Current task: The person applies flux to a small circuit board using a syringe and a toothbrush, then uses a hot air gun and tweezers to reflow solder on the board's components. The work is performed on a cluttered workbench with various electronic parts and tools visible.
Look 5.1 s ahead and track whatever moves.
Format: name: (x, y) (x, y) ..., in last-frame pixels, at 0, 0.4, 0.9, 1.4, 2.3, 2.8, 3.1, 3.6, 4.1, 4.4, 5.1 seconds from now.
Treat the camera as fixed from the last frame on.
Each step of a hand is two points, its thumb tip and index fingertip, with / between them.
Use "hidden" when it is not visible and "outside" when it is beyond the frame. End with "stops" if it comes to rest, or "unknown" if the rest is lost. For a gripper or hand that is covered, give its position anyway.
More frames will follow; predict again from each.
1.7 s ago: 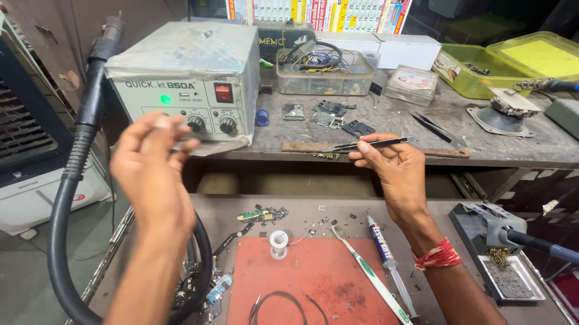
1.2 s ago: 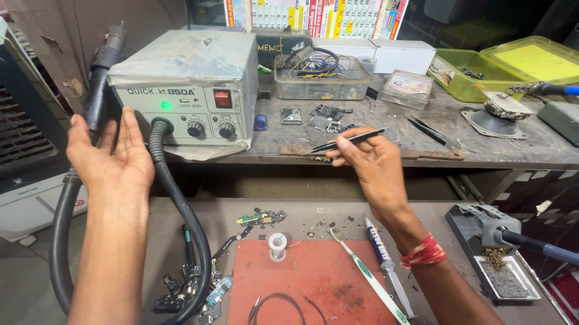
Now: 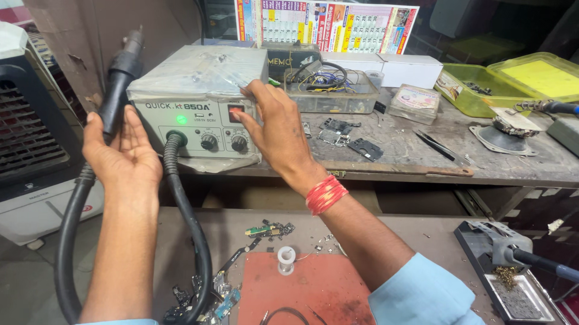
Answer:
black hot air gun: (118, 88) (112, 80) (130, 68) (161, 83) (198, 83) (235, 79) (249, 81) (254, 88) (264, 98) (274, 95) (290, 94)
black tweezers with silver tips: hidden hidden hidden hidden (353, 89) (415, 134) (424, 145) (409, 151) (407, 157) (398, 158) (387, 165)
left hand: (88, 110)/(110, 110) (75, 104)/(93, 101) (80, 88)/(98, 90) (98, 100)/(121, 101) (144, 76)/(170, 80) (195, 62)/(216, 68) (260, 82)/(225, 71) (255, 86)/(247, 73) (270, 92)/(253, 79) (285, 90)/(264, 71) (302, 93)/(282, 79)
right hand: (233, 113)/(247, 92) (234, 112)/(244, 90) (238, 108)/(246, 89) (240, 116)/(248, 93) (332, 100)/(337, 98) (423, 112)/(392, 115) (447, 121)/(411, 119) (412, 147)/(407, 146) (409, 160)/(411, 153) (398, 161)/(405, 154) (385, 168)/(392, 161)

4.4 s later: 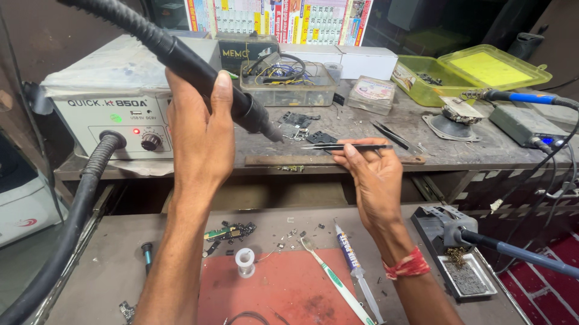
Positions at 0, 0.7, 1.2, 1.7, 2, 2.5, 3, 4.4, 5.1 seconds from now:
black hot air gun: (208, 83) (227, 82) (214, 82) (206, 84) (202, 86) (205, 91) (208, 91) (220, 93) (224, 92)
black tweezers with silver tips: (348, 147) (339, 155) (335, 159) (337, 160) (338, 159) (339, 148) (337, 149) (331, 157) (329, 158)
left hand: (222, 77)/(199, 57) (242, 81)/(221, 67) (228, 76)/(211, 63) (210, 80)/(203, 65) (208, 82)/(205, 68) (203, 72)/(202, 69) (208, 73)/(208, 71) (227, 76)/(224, 73) (232, 78)/(229, 73)
right hand: (349, 150)/(355, 143) (337, 157)/(344, 150) (335, 161)/(340, 153) (337, 161)/(341, 153) (338, 160)/(343, 154) (338, 148)/(339, 144) (337, 152)/(341, 144) (331, 159)/(333, 153) (329, 159)/(332, 154)

